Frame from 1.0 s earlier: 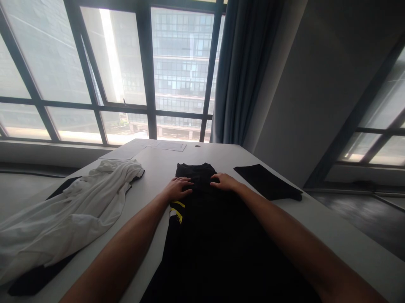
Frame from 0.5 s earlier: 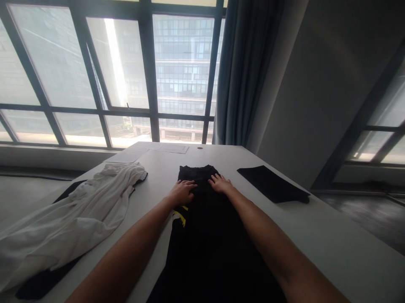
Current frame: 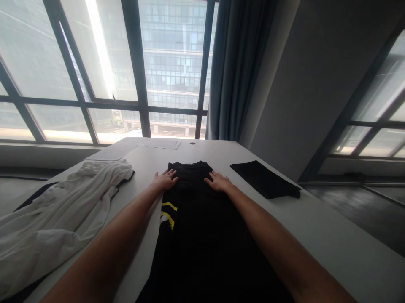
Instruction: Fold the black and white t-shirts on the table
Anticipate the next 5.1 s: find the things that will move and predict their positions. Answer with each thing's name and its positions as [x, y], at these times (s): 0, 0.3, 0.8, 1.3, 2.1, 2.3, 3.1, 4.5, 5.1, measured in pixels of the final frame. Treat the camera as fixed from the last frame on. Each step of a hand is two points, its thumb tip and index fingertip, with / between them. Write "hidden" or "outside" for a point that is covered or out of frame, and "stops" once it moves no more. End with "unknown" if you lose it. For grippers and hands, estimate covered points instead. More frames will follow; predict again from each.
black t-shirt with yellow and white print: [197, 217] [196, 217] [199, 224] [195, 206] [199, 204] [201, 207] [201, 218] [206, 222] [208, 221]
left hand: [179, 177]/[178, 171] [177, 175]/[176, 169] [192, 207]/[186, 191] [188, 183]/[185, 176] [174, 224]/[167, 213] [168, 242]/[165, 231] [183, 266]/[193, 250] [185, 276]/[188, 266] [182, 283]/[189, 277]
right hand: [204, 178]/[210, 172] [205, 175]/[210, 171] [196, 205]/[200, 191] [191, 184]/[197, 177] [228, 206]/[234, 194] [244, 218]/[253, 208] [249, 253]/[233, 238] [244, 279]/[234, 256] [253, 226]/[257, 211]

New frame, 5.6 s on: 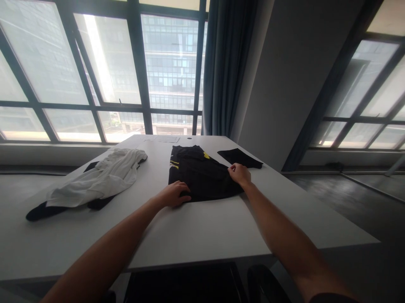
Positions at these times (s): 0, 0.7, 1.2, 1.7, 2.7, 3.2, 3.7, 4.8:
black t-shirt with yellow and white print: [199, 173] [190, 169] [194, 164] [193, 165] [193, 168] [195, 173] stops
left hand: [190, 199]/[191, 194] [216, 167]/[211, 171] unknown
right hand: [229, 168]/[231, 170] [213, 187]/[218, 183] [217, 189]/[219, 186] [223, 187]/[221, 182] [215, 190]/[212, 184] [224, 202]/[215, 189] [205, 189]/[211, 185] [227, 196]/[214, 189]

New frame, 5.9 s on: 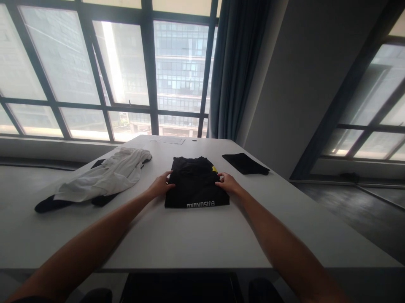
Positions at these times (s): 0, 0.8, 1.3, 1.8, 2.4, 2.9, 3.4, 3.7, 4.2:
black t-shirt with yellow and white print: [195, 181] [195, 181] [194, 183] [195, 183] [195, 182] [193, 176] [189, 190] stops
left hand: [175, 185]/[174, 172] [193, 199]/[191, 186] [181, 188]/[178, 178] [181, 193]/[180, 182] [172, 205]/[179, 194] [174, 182]/[173, 183] [167, 175]/[162, 169] [167, 178]/[170, 176] [189, 194]/[188, 186]
right hand: [217, 183]/[217, 177] [199, 189]/[200, 179] [211, 181]/[214, 175] [212, 185]/[214, 178] [231, 204]/[220, 186] [222, 183]/[223, 183] [205, 176]/[210, 169] [209, 177]/[206, 172] [189, 189]/[188, 181]

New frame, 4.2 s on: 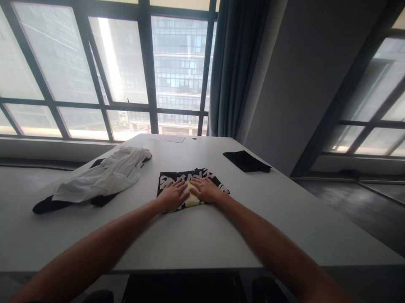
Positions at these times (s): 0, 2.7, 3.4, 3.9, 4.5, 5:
black t-shirt with yellow and white print: [191, 189] [243, 159] stops
white t-shirt: [115, 169] [121, 164] [164, 173] [173, 190] [177, 173] [180, 185]
left hand: [190, 193]/[189, 185] [144, 170]/[142, 164] [180, 185]/[180, 187] [163, 180]/[161, 181] [131, 165]/[137, 159] [156, 178]/[157, 174]
right hand: [190, 188]/[189, 180] [243, 167]/[248, 165] [186, 179]/[184, 168] [188, 171]/[185, 168] [207, 167]/[203, 163] [201, 173]/[200, 173]

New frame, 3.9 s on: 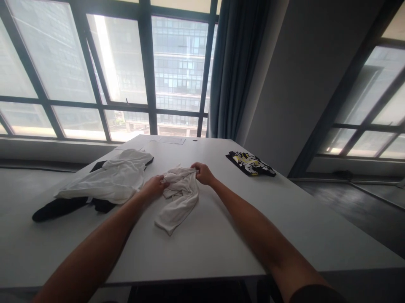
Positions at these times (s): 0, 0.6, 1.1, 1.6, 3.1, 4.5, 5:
white t-shirt: [179, 194] [184, 177] [187, 189] [183, 172] [195, 180] [212, 200] [211, 182]
left hand: [168, 184]/[165, 184] [136, 169]/[141, 162] [160, 182]/[161, 177] [132, 164]/[135, 162] [176, 202]/[177, 199] [178, 186]/[179, 177] [173, 137]/[173, 132]
right hand: [193, 174]/[190, 171] [212, 170]/[208, 166] [205, 176]/[205, 176] unknown

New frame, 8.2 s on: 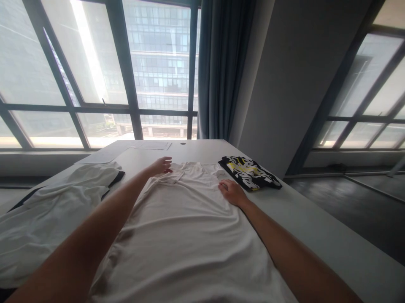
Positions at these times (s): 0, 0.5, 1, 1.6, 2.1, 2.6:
white t-shirt: [187, 217] [187, 219] [186, 217] [187, 216] [186, 214] [176, 222]
left hand: [166, 160]/[164, 158] [165, 183]/[164, 176] [166, 175]/[161, 169] [162, 192]/[162, 182] stops
right hand: [220, 186]/[219, 184] [219, 187]/[219, 185] [220, 187]/[218, 184] [214, 170]/[217, 171] [208, 160]/[207, 157] [191, 187]/[189, 181]

